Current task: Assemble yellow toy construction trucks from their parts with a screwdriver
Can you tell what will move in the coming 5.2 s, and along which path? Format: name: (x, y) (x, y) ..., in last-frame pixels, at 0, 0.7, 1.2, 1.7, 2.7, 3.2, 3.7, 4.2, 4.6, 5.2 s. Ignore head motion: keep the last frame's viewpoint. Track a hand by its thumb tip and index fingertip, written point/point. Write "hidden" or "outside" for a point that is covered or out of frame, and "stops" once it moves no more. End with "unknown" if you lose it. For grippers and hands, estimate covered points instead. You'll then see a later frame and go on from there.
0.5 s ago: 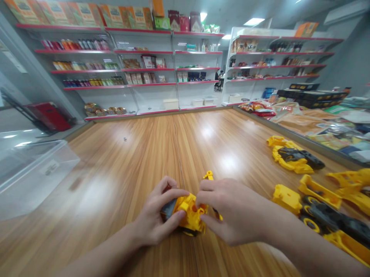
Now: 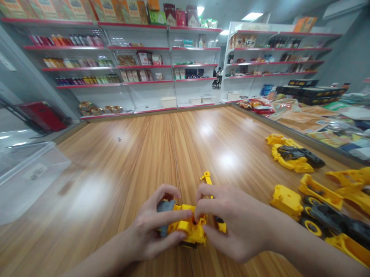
yellow toy truck with gray cab: (182, 223) (184, 218) (184, 217) (183, 216) (183, 218) (183, 218) (183, 220) (183, 219) (181, 210) (184, 212)
small black screwdriver: hidden (218, 188) (218, 187) (217, 187) (213, 186) (200, 196) (198, 199) (195, 198) (193, 194) (194, 194)
small gray screw: hidden (205, 192) (204, 188) (204, 185) (194, 213) hidden hidden hidden hidden hidden
left hand: (181, 231)/(193, 217) (180, 225)/(191, 210) (180, 225)/(190, 208) (180, 223)/(190, 208) (181, 225)/(191, 208) (181, 226)/(192, 208) (181, 226)/(191, 208) (184, 227)/(192, 208) (182, 217)/(188, 196) (183, 220)/(190, 199)
right hand: (213, 232)/(206, 229) (210, 188)/(208, 192) (212, 209)/(208, 210) (207, 187)/(205, 187) (207, 192)/(197, 186) (197, 201)/(191, 194) (195, 205)/(187, 194) (196, 201)/(183, 186) (199, 198)/(188, 183) (202, 194)/(189, 186)

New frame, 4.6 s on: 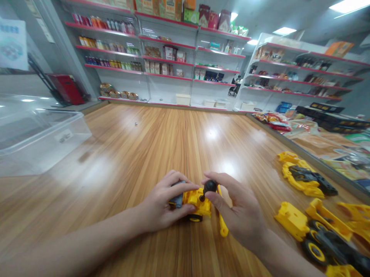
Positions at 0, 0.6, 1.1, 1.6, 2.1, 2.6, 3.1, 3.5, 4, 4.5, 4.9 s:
right hand: (213, 193)/(206, 177) (216, 190)/(208, 180) (218, 191)/(207, 178) (215, 194)/(208, 181) (218, 192)/(207, 179) (216, 192)/(208, 181) (218, 195)/(209, 184) (216, 193)/(210, 182) (217, 193)/(209, 183) stops

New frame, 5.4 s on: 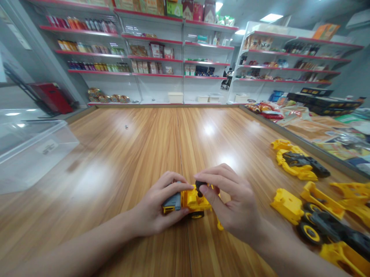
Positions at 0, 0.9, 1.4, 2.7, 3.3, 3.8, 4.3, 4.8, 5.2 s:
yellow toy truck with gray cab: (188, 201) (188, 201) (188, 200) (178, 182) (179, 183) (182, 187) (186, 198) (186, 203) (187, 205)
yellow toy crane arm: (217, 200) (217, 200) (217, 200) (208, 202) (208, 202) (214, 194) (226, 163) (229, 162) (227, 165)
small black screwdriver: (201, 186) (203, 185) (225, 164) hidden hidden hidden (238, 198) (236, 188) (235, 180)
left hand: (185, 210)/(194, 190) (185, 210)/(194, 190) (185, 210)/(195, 190) (166, 179)/(177, 176) (167, 180)/(179, 178) (169, 184)/(180, 177) (169, 198)/(181, 181) (176, 210)/(186, 201) (175, 215)/(185, 208)
right hand: (207, 187)/(196, 181) (204, 186)/(199, 183) (227, 164)/(226, 156) (215, 184)/(206, 182) (205, 189)/(216, 197) (214, 184)/(219, 192) (227, 154)/(220, 156) (229, 159)/(221, 162) (214, 175)/(214, 169)

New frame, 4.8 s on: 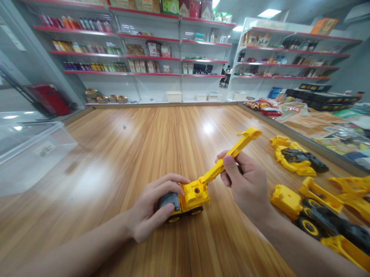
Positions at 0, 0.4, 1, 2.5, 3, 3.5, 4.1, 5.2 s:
yellow toy truck with gray cab: (185, 201) (185, 203) (184, 206) (184, 207) (184, 208) (183, 209) (180, 219) (178, 228)
yellow toy crane arm: (227, 158) (224, 162) (219, 157) (209, 161) (201, 165) (215, 158) (203, 162) (183, 159)
small black screwdriver: (234, 185) (232, 177) (221, 179) (218, 182) (215, 184) (218, 179) (217, 185) hidden
left hand: (175, 209)/(184, 199) (173, 213)/(183, 206) (175, 219)/(181, 211) (177, 220)/(181, 212) (178, 220)/(183, 212) (175, 222)/(182, 213) (177, 196)/(188, 180) (182, 196)/(181, 193)
right hand: (226, 156)/(219, 160) (212, 172)/(212, 166) (204, 176)/(205, 175) (198, 181)/(201, 183) (199, 183)/(200, 186) (200, 180)/(199, 183) (197, 184)/(195, 180) (205, 184)/(201, 183)

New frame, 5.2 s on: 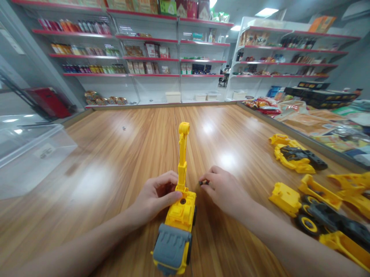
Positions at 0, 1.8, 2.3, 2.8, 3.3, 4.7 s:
small gray screw: (201, 182) (194, 190) (196, 190) (196, 181) (190, 191) (186, 193)
right hand: (205, 184)/(201, 183) (198, 193)/(193, 190) (200, 193)/(195, 193) (201, 183)/(197, 185) (196, 195)/(191, 194) (192, 195)/(190, 198)

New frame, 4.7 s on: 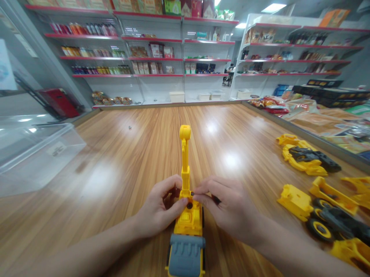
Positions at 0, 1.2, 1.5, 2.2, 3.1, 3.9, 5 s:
yellow toy truck with gray cab: (188, 232) (188, 232) (187, 231) (186, 234) (185, 241) (183, 242) (183, 244)
yellow toy crane arm: (186, 162) (181, 162) (182, 161) (183, 165) (173, 171) stops
small black screwdriver: (215, 199) (214, 199) (214, 198) (213, 200) (214, 204) (215, 203) (215, 207)
small gray screw: (193, 193) (190, 193) (191, 193) (191, 194) (189, 201) stops
left hand: (187, 201)/(187, 196) (182, 200)/(176, 183) (184, 198)/(186, 181) (181, 202)/(184, 183) (187, 205)/(187, 197) (186, 206)/(190, 190) (182, 207)/(189, 190)
right hand: (198, 195)/(197, 198) (195, 197)/(194, 197) (197, 194)/(194, 197) (196, 193)/(198, 202) (197, 206)/(195, 203) stops

